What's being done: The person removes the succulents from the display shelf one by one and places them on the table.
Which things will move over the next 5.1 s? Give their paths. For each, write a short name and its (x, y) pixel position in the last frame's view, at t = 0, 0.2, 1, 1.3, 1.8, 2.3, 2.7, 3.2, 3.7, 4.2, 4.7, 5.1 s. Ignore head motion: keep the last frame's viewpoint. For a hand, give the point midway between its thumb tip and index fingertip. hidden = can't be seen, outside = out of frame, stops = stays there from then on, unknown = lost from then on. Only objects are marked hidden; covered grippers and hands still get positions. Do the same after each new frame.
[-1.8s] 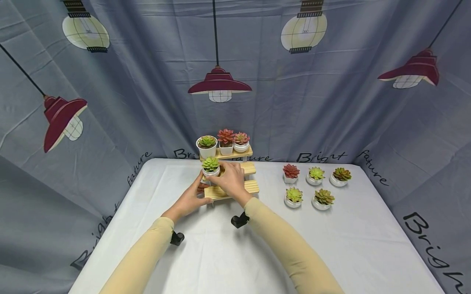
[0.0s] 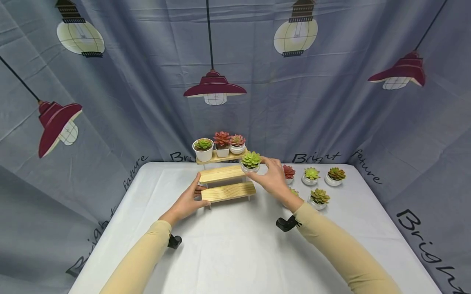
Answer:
light green succulent in low round white pot: (251, 163) (264, 162) (320, 172) (335, 177) (345, 192) (347, 197) stops
right hand: (257, 165) (271, 165) (328, 175) (344, 180) (354, 195) (356, 200) (355, 201) (355, 203) (355, 203) (363, 196) (359, 180) (336, 167)

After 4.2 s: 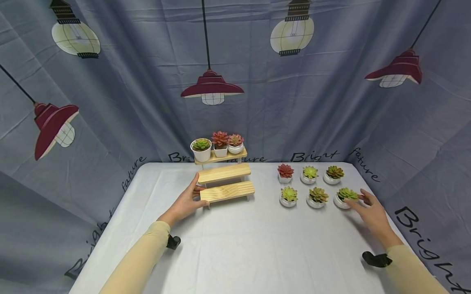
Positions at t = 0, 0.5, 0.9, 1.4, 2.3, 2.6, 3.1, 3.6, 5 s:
right hand: (361, 195) (357, 178) (334, 166) (304, 158) (264, 152) (256, 151) (249, 148) (244, 144) (241, 145)

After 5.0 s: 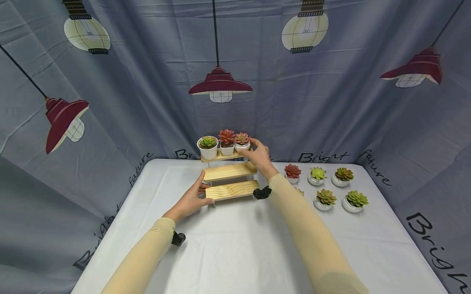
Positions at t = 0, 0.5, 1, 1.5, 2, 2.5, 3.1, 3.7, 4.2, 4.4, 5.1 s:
pink succulent in round white pot: (242, 142) (243, 142) (250, 139) (269, 146) (283, 165) (292, 194) (294, 223) (298, 228) stops
right hand: (248, 144) (249, 143) (257, 141) (274, 147) (290, 167) (298, 195) (300, 224) (303, 229) (305, 231) (305, 231) (314, 226)

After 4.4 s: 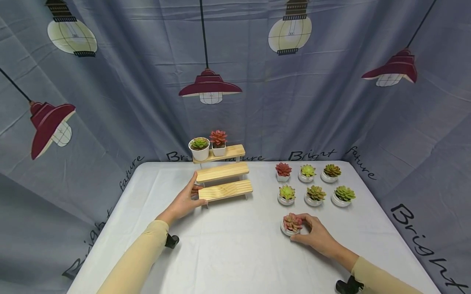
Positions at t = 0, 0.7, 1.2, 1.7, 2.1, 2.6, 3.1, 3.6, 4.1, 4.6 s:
right hand: (297, 227) (306, 221) (306, 196) (276, 168) (255, 155) (242, 147) (235, 146) (228, 144) stops

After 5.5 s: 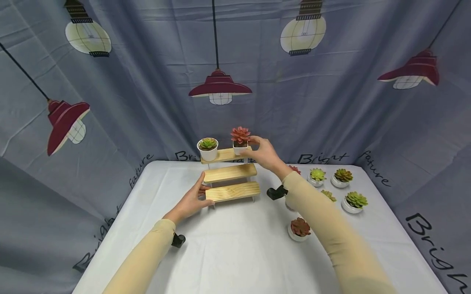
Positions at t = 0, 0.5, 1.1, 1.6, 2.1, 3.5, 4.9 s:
red succulent in tall square white pot: (240, 140) (264, 148) (293, 168) (324, 191) (331, 212) (337, 229) (336, 226)
right hand: (249, 144) (273, 152) (303, 170) (334, 194) (342, 219) (343, 235) (349, 178)

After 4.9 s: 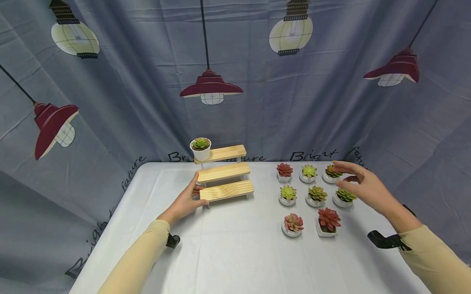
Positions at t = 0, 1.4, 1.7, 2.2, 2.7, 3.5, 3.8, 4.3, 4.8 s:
green succulent in tall round white pot: (201, 149) (201, 149) (201, 149) (201, 149) (201, 149) (201, 147) (206, 141) (222, 140) (254, 148)
right hand: (338, 173) (231, 148) (224, 148) (213, 148) (208, 150) (207, 150) (213, 145) (229, 143) (260, 151)

